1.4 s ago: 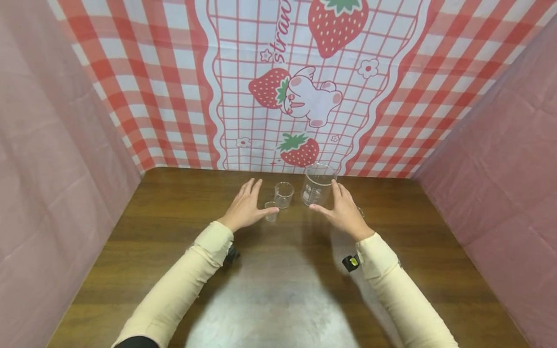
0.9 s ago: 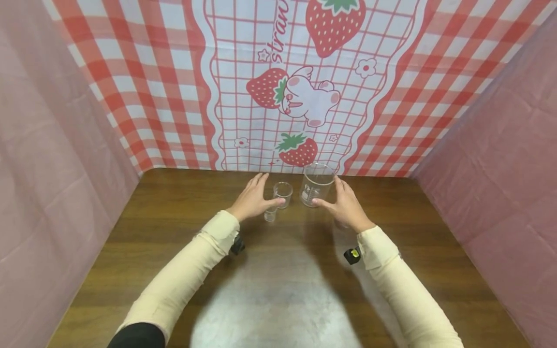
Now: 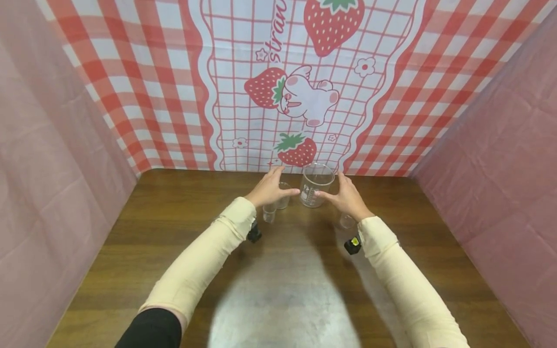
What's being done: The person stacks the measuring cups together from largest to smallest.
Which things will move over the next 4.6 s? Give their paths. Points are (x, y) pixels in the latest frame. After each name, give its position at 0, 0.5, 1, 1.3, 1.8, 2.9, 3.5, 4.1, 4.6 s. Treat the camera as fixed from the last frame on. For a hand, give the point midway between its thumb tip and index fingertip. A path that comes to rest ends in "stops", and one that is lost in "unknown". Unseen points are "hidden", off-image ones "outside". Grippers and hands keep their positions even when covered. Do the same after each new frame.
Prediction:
left hand: (296, 178) (303, 174) (311, 173) (315, 174) (318, 176) (317, 174) (317, 170) (314, 168) (312, 171)

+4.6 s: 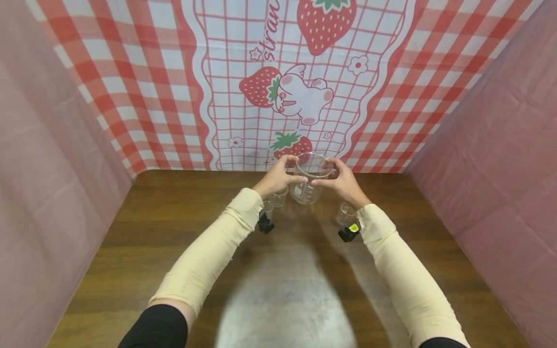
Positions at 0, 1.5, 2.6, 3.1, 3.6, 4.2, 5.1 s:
large glass beaker: (311, 179) (298, 198) (287, 217) (282, 224) (278, 233) (274, 240) (273, 246)
left hand: (307, 169) (294, 190) (285, 210) (279, 219) (277, 227) (274, 234) (273, 239)
right hand: (323, 170) (311, 190) (300, 210) (295, 218) (292, 227) (287, 233) (284, 239)

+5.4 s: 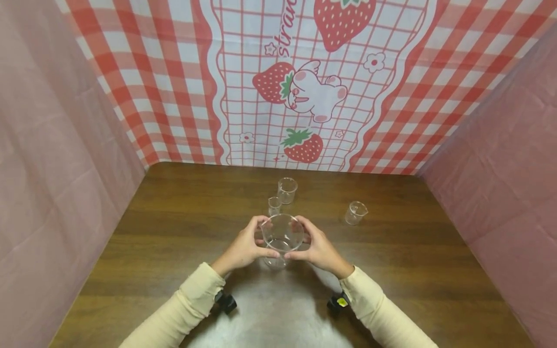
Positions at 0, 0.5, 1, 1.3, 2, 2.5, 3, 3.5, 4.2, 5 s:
right hand: (292, 236) (292, 236) (294, 237) (296, 231) (301, 217) (304, 210) (303, 207) (306, 197) (302, 188) (295, 183)

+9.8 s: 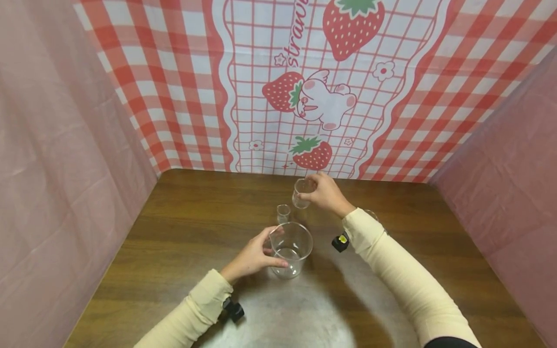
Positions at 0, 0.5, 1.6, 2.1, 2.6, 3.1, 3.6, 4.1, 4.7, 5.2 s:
medium glass beaker: (303, 192) (304, 191) (305, 191) (304, 193) (303, 196) (300, 200) (299, 208) (296, 218) (295, 228) (293, 236)
right hand: (306, 188) (307, 187) (308, 186) (308, 188) (306, 191) (303, 196) (301, 205) (298, 215) (295, 226) (294, 234)

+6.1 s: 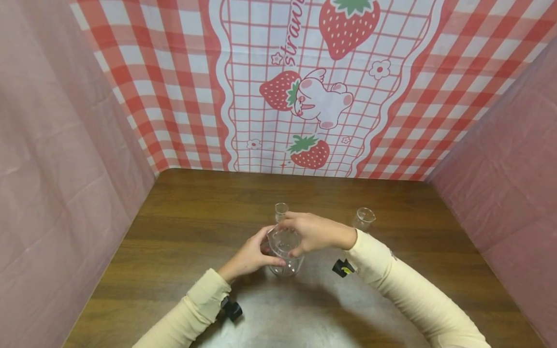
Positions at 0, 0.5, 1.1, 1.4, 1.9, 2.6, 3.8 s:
medium glass beaker: (286, 245) (285, 247) (284, 248) (284, 249) (284, 252) stops
right hand: (288, 242) (288, 242) (287, 245) (286, 245) (287, 250) (287, 251) (286, 230)

